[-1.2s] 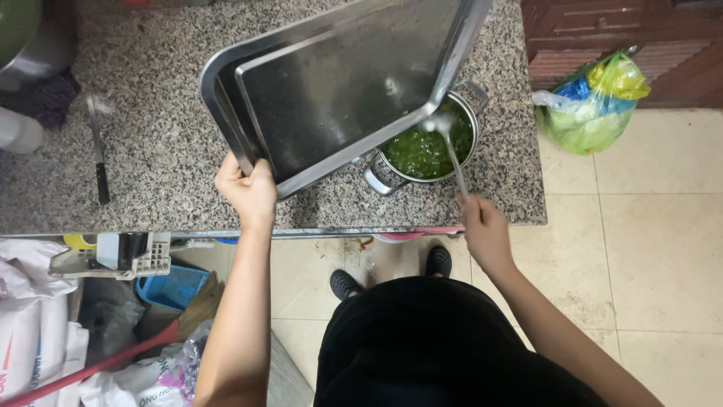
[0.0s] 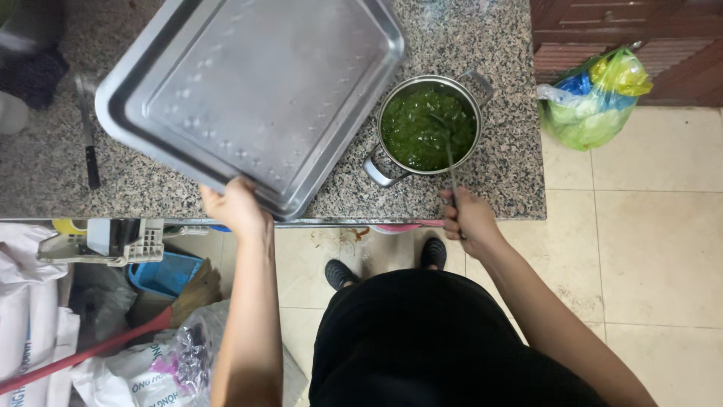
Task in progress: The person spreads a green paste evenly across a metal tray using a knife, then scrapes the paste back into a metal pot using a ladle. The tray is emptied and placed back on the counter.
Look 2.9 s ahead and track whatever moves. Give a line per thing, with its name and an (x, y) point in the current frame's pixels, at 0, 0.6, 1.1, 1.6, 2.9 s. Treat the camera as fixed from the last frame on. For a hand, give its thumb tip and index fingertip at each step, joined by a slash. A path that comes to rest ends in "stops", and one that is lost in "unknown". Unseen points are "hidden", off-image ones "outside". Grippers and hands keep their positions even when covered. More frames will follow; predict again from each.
rectangular metal tray: (258, 85) (232, 126) (248, 143) (267, 161) (266, 152)
metal ladle: (451, 164) (419, 152) (437, 128) (439, 173) (450, 151)
left hand: (241, 182)/(228, 171) (235, 236)/(214, 222) (249, 247)/(231, 234) (264, 251)/(246, 238) (261, 241)/(245, 228)
right hand: (460, 188)/(443, 195) (438, 172)/(437, 181) (462, 166)/(460, 140) (448, 198)/(444, 188) (459, 188)/(459, 168)

